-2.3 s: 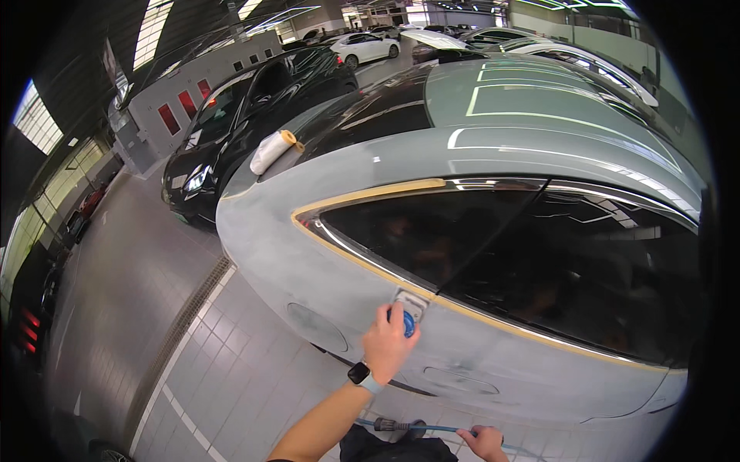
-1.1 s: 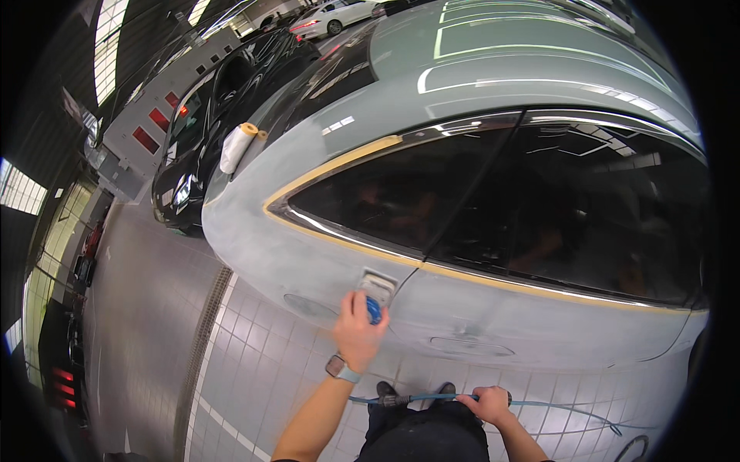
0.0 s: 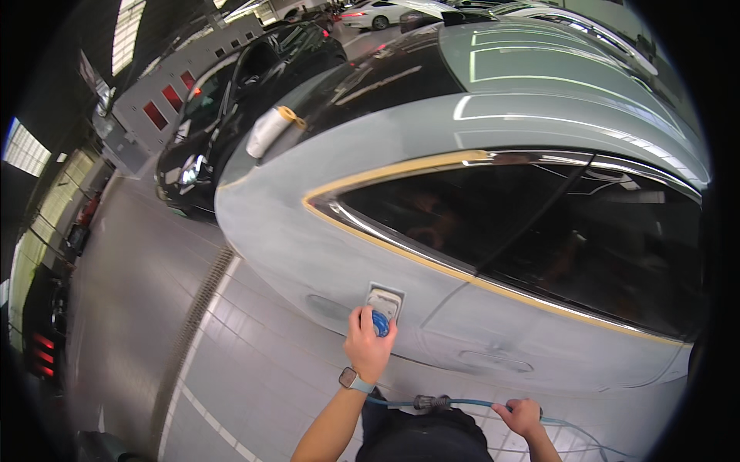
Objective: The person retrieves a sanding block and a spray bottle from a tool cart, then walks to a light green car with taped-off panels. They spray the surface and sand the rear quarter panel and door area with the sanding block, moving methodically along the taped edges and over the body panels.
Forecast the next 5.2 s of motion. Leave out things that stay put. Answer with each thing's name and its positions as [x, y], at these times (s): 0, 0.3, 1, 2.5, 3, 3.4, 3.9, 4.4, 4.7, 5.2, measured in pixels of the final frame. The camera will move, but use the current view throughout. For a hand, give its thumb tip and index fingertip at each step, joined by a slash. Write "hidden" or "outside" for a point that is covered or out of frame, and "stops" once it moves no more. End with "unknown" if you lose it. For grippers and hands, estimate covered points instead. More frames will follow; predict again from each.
pneumatic sander with blue knob: [383, 311] [312, 282] [231, 236] [388, 283] [278, 243] [251, 225] [299, 238] [359, 266] [411, 285] [347, 259]
blue air hose with coupler: [445, 402] [395, 395] [277, 353] [394, 395] [326, 364] [267, 338] [292, 353] [337, 374] [361, 380] [328, 357]
left hand: [390, 322]/[370, 307] [320, 286]/[300, 273] [233, 235]/[223, 228] [393, 298]/[380, 274] [282, 244]/[266, 229] [255, 228]/[245, 212] [302, 254]/[294, 232] [361, 285]/[358, 262] [411, 310]/[416, 284] [343, 277]/[344, 253]
right hand: [493, 409]/[510, 417] [444, 410]/[463, 420] [318, 375]/[333, 386] [442, 415]/[460, 429] [375, 384]/[396, 398] [305, 360]/[329, 374] [338, 372]/[361, 386] [390, 391]/[412, 403] [414, 395]/[433, 407] [375, 376]/[395, 389]

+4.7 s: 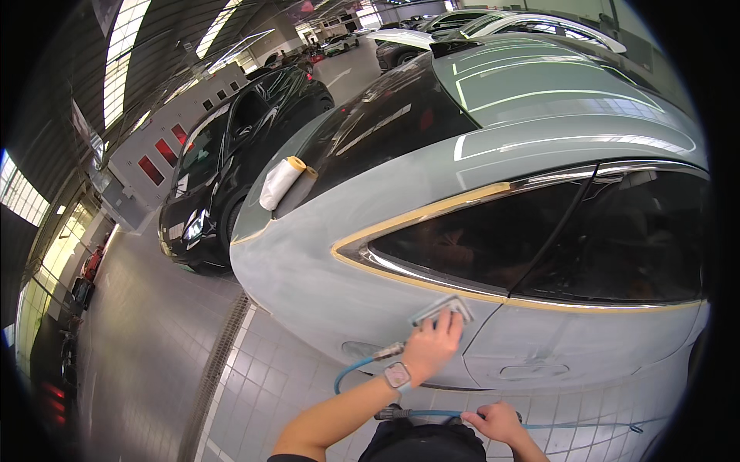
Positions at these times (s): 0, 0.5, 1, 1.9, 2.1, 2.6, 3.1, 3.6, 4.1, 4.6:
pneumatic sander with blue knob: [445, 316] [380, 302] [307, 275] [288, 272] [258, 265] [244, 263] [289, 304] [247, 286] [327, 322] [342, 344]
blue air hose with coupler: [407, 413] [371, 398] [292, 369] [290, 375] [278, 375] [270, 372] [316, 385] [296, 387] [385, 411] [420, 408]
left hand: [448, 339]/[451, 315] [378, 319]/[378, 297] [309, 292]/[304, 271] [291, 285]/[281, 266] [261, 267]/[251, 255] [247, 263]/[238, 255] [293, 317]/[282, 303] [251, 290]/[240, 280] [335, 337]/[318, 324] [352, 346]/[333, 346]
right hand: [461, 417]/[480, 425] [421, 407]/[441, 416] [333, 384]/[358, 398] [328, 379]/[349, 390] [315, 379]/[334, 390] [305, 382]/[321, 393] [341, 383]/[362, 397] [327, 396]/[346, 411] [428, 418]/[448, 429] [483, 412]/[507, 423]

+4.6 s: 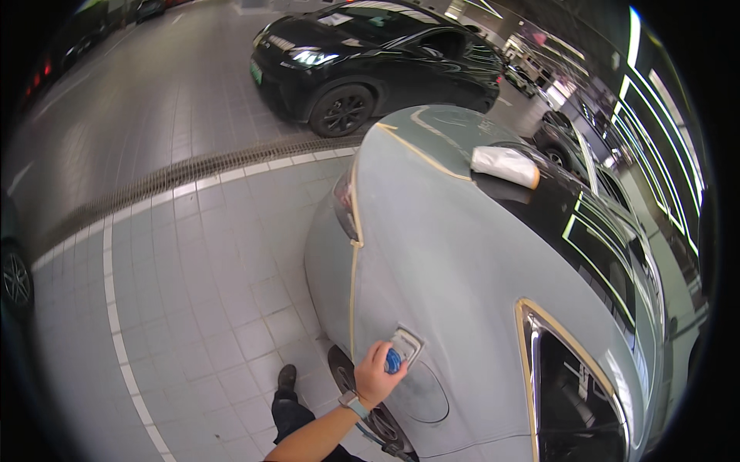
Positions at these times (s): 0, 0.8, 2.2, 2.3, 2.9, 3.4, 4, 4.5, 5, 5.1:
pneumatic sander with blue knob: [400, 351] [366, 267] [369, 277] [376, 295] [390, 324] [417, 375] [436, 415] [450, 446] [453, 453] [453, 454]
blue air hose with coupler: [376, 439] [347, 408] [355, 414] [356, 419] [356, 431] [363, 454] outside outside outside outside
left hand: [406, 362]/[392, 345] [368, 286]/[360, 263] [373, 295]/[363, 270] [379, 313]/[372, 288] [390, 341]/[386, 323] [413, 388]/[413, 374] [433, 428]/[439, 418] [450, 454]/[455, 448] [456, 461]/[459, 454] [456, 461]/[459, 455]
right hand: outside [388, 451]/outside [396, 452]/outside [396, 456]/outside outside outside outside outside outside outside

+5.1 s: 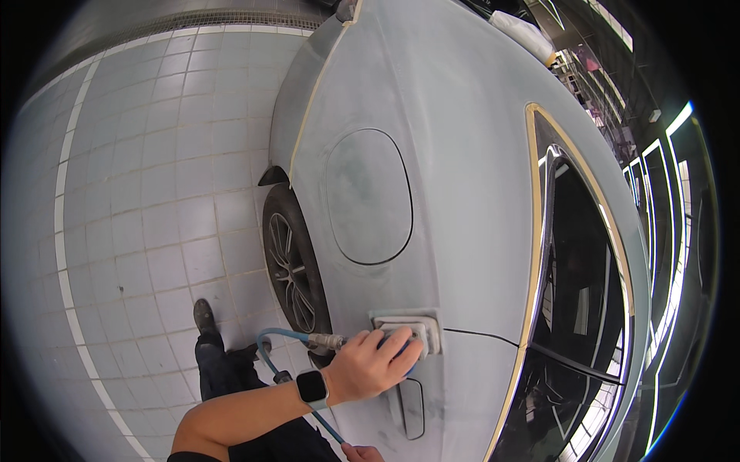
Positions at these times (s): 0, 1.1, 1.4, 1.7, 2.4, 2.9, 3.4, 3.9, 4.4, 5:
pneumatic sander with blue knob: [404, 337] [364, 275] [371, 353] [337, 250] [353, 356] [332, 257] [331, 228] [326, 205] [316, 177] [303, 146]
blue air hose with coupler: [288, 382] [304, 390] [284, 362] [302, 386] [286, 372] [299, 381] [299, 375] [263, 316] [289, 358] [279, 331]
left hand: [403, 356]/[416, 337] [363, 302]/[353, 273] [367, 368]/[371, 354] [338, 273]/[326, 246] [351, 372]/[355, 362] [333, 278]/[322, 250] [330, 254]/[321, 225] [324, 229]/[319, 200] [317, 196]/[308, 170] [307, 163]/[296, 138]
right hand: [342, 444]/outside [345, 443]/[351, 461] [349, 442]/[354, 459] [344, 440]/[350, 457] [351, 438]/[358, 457] [340, 433]/[342, 449] [334, 421]/[338, 439] [325, 410]/[328, 431] [318, 406]/[320, 428] [313, 384]/[316, 408]

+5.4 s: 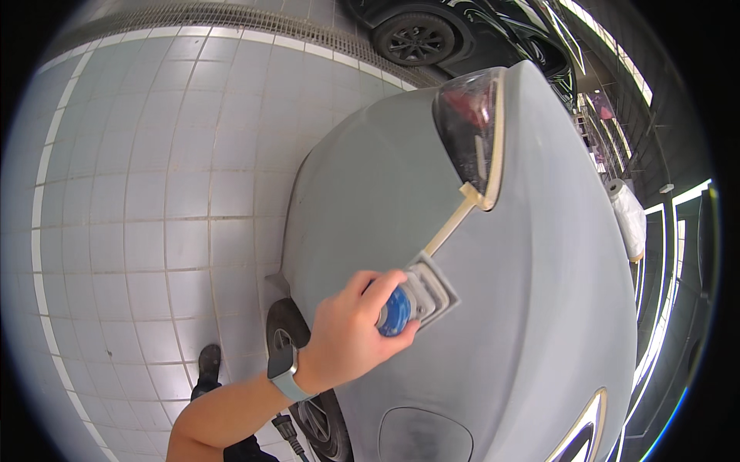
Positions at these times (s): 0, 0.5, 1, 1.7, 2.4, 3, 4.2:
pneumatic sander with blue knob: [414, 299] [428, 279] [362, 364] [350, 393] [352, 380] [392, 403] [438, 401]
blue air hose with coupler: [293, 440] [289, 438] [289, 451] [293, 459] [292, 458] [298, 459] [281, 453]
left hand: [411, 324]/[403, 280] [423, 304]/[416, 259] [362, 383]/[353, 352] [354, 410]/[345, 383] [352, 397]/[344, 368] [392, 423]/[390, 397] [421, 423]/[441, 401]

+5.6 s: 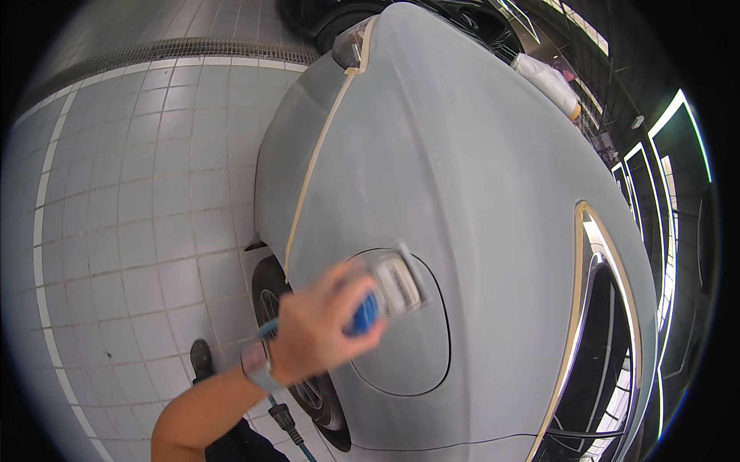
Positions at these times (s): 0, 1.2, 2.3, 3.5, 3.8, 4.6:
pneumatic sander with blue knob: [383, 292] [370, 363] [306, 301] [291, 272] [298, 291] [292, 292]
blue air hose with coupler: [290, 429] [300, 446] [285, 443] [287, 433] [285, 437] [292, 437]
left hand: [373, 320]/[368, 288] [371, 389]/[366, 369] [310, 322]/[294, 293] [295, 288]/[280, 260] [304, 314]/[291, 279] [297, 314]/[281, 283]

